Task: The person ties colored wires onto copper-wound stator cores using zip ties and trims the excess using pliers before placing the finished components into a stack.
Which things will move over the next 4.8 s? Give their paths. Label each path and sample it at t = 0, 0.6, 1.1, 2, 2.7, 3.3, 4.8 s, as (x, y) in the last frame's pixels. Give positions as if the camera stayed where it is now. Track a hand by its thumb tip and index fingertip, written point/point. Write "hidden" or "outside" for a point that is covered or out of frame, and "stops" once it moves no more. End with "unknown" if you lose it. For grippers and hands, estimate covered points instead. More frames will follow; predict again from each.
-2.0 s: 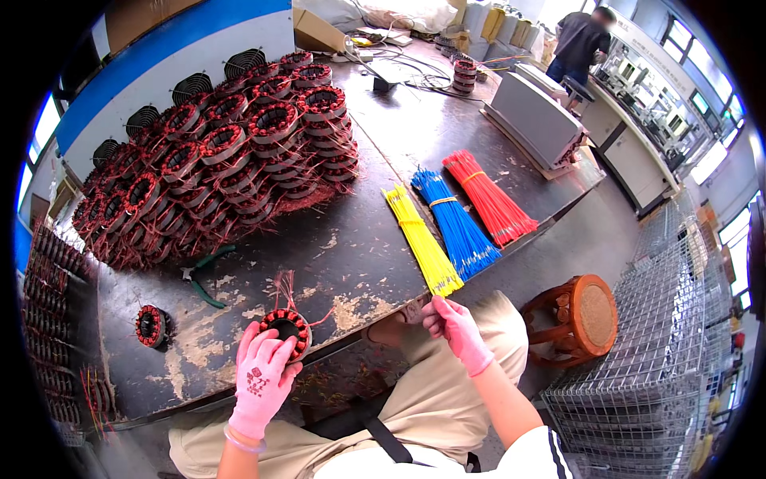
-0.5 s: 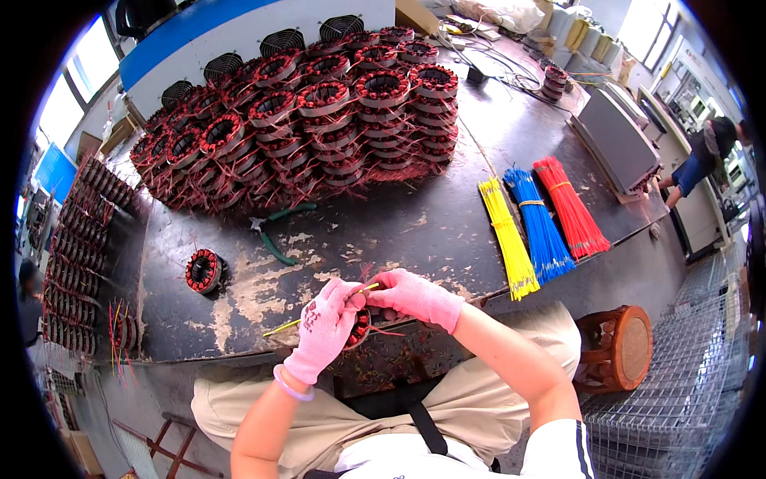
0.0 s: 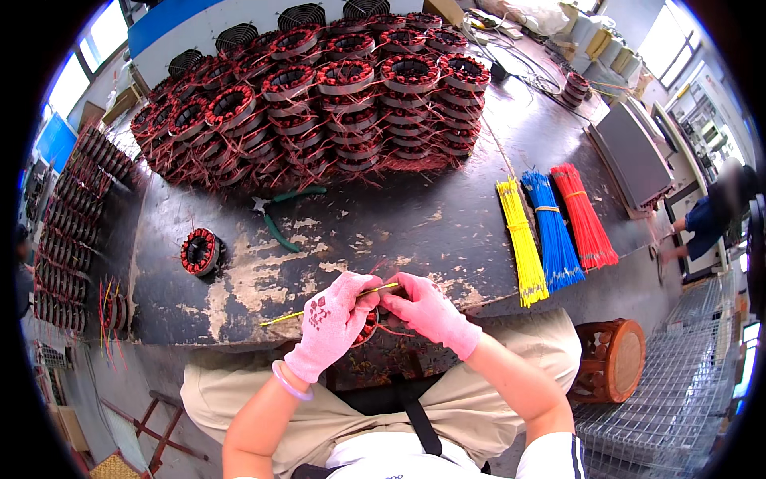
left hand: (368, 296)/(373, 281) (374, 301)/(382, 287) (384, 311)/(390, 296) (393, 310)/(388, 300) (389, 308)/(389, 300) (391, 311)/(391, 303) (369, 308)/(372, 302)
right hand: (384, 297)/(384, 297) (405, 307)/(406, 295) (408, 306)/(407, 295) (404, 295)/(402, 292) (408, 310)/(405, 288) (403, 315)/(406, 300) (402, 320)/(407, 300)

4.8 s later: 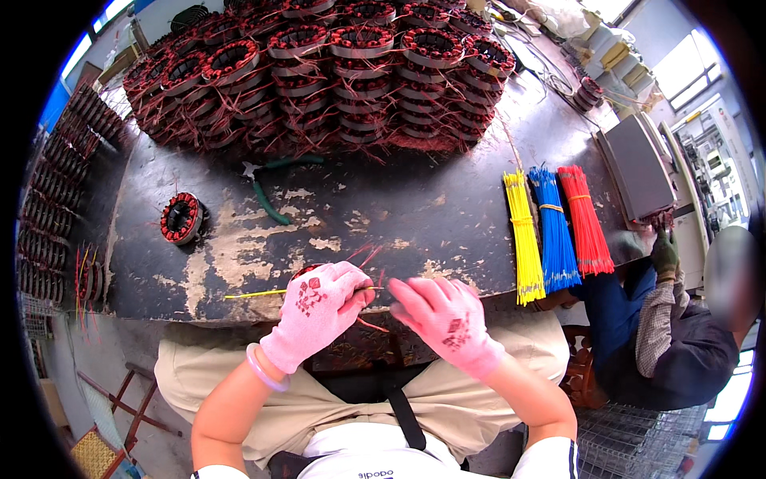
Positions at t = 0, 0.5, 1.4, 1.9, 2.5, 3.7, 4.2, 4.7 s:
copper-wound stator core: (316, 290) (316, 290) (316, 290) (316, 290) (316, 290) (294, 302) (336, 298) (327, 297)
yellow lead wire: (302, 291) (301, 293) (302, 293) (301, 291) (301, 291) (284, 293) (306, 290) (298, 305)
left hand: (360, 294)/(363, 288) (362, 297)/(366, 289) (366, 302)/(367, 293) (365, 301)/(368, 292) (363, 302)/(366, 289) (320, 273)/(326, 253) (354, 273)/(355, 251) (380, 288)/(376, 239)
right hand: (394, 310)/(401, 288) (391, 302)/(391, 290) (386, 296)/(381, 310) (384, 293)/(383, 300) (390, 308)/(372, 289) (544, 260)/(552, 267) (577, 279)/(578, 290) (592, 315)/(590, 323)

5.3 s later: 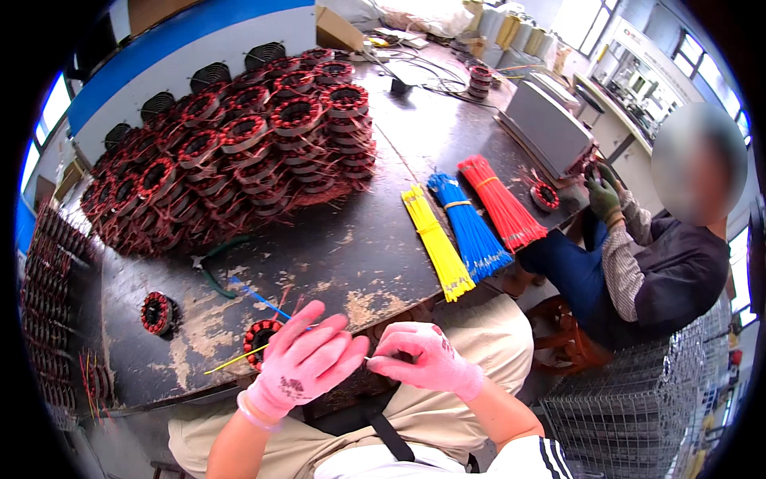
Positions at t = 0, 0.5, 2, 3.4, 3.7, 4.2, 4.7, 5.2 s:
blue lead wire: (294, 320) (350, 364) hidden (344, 380) (325, 408) (336, 396) (321, 379) (279, 374)
blue lead wire: hidden hidden hidden (340, 371) (350, 383) (470, 203) hidden hidden
left hand: (341, 347)/(358, 343) (307, 323)/(314, 303) (165, 335)/(165, 318) (193, 316)/(191, 296) (341, 424)/(331, 404) (323, 406)/(323, 399) (331, 383)/(329, 368) (312, 364)/(314, 344)
right hand: (376, 360)/(385, 357) (369, 346)/(380, 341) (403, 339)/(410, 334) (374, 370)/(373, 365) (393, 399)/(387, 394) (482, 218)/(485, 216) (379, 365)/(375, 352) (356, 349)/(354, 340)

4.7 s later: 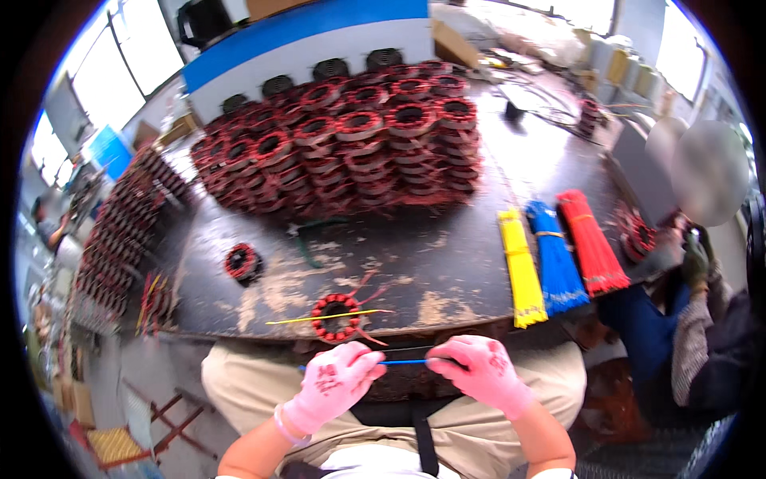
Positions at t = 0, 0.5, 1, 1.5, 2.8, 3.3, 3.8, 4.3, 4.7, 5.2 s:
blue lead wire: (371, 364) (334, 347) (349, 304) (352, 304) (317, 322) (321, 319) (334, 321) (334, 316) (332, 322) (330, 321)
left hand: (379, 371)/(382, 357) (368, 347)/(376, 330) (372, 294)/(368, 287) (383, 293)/(377, 284) (362, 319)/(365, 308) (372, 315)/(372, 304) (388, 319)/(381, 310) (379, 320)/(377, 313) stops
right hand: (428, 367)/(429, 355) (413, 345)/(414, 337) (386, 309)/(385, 303) (398, 287)/(399, 288) (386, 316)/(386, 307) (388, 307)/(386, 299) (399, 305)/(400, 302) (394, 321)/(386, 297) (396, 324)/(396, 321) (396, 328)/(388, 311)

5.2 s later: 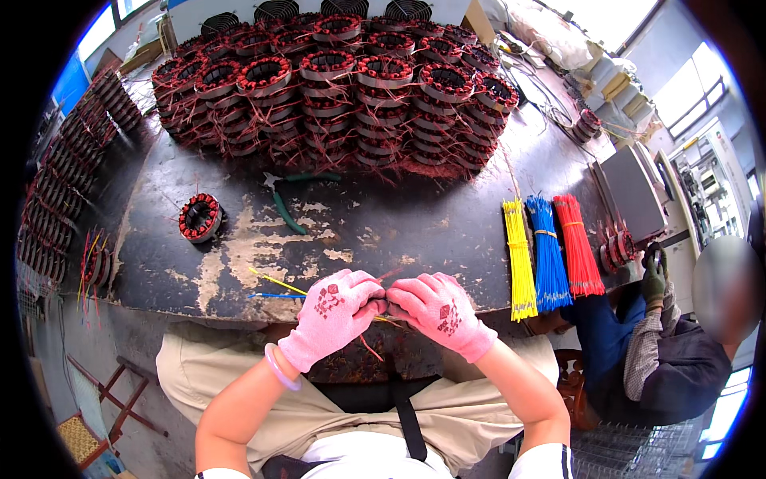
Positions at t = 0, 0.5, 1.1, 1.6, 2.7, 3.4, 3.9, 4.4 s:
right hand: (396, 312)/(392, 293) (396, 306)/(403, 288) (393, 315)/(392, 293) (395, 315)/(396, 299) (407, 302)/(410, 306) (385, 307)/(381, 315) (392, 313)/(391, 304) (389, 315)/(377, 298)

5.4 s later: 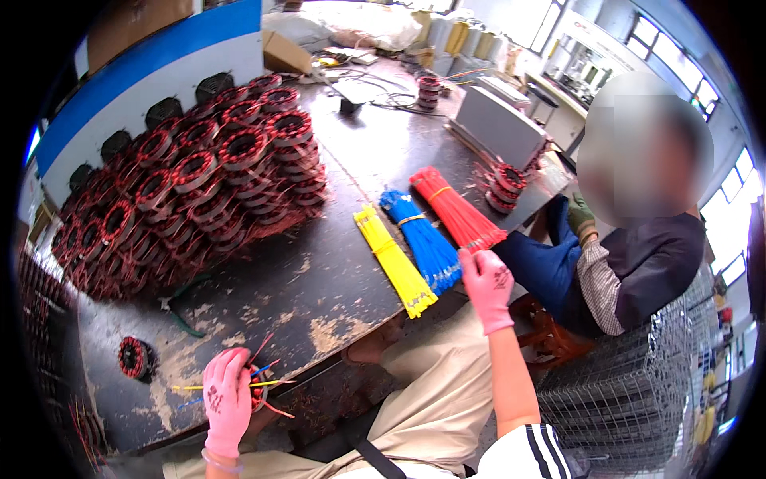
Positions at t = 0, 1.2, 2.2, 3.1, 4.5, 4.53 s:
right hand: (457, 258)/(468, 268) (491, 240)/(499, 236) (263, 354)/(268, 351) (272, 361)/(267, 351) (280, 350)/(272, 345) (280, 350)/(272, 344)

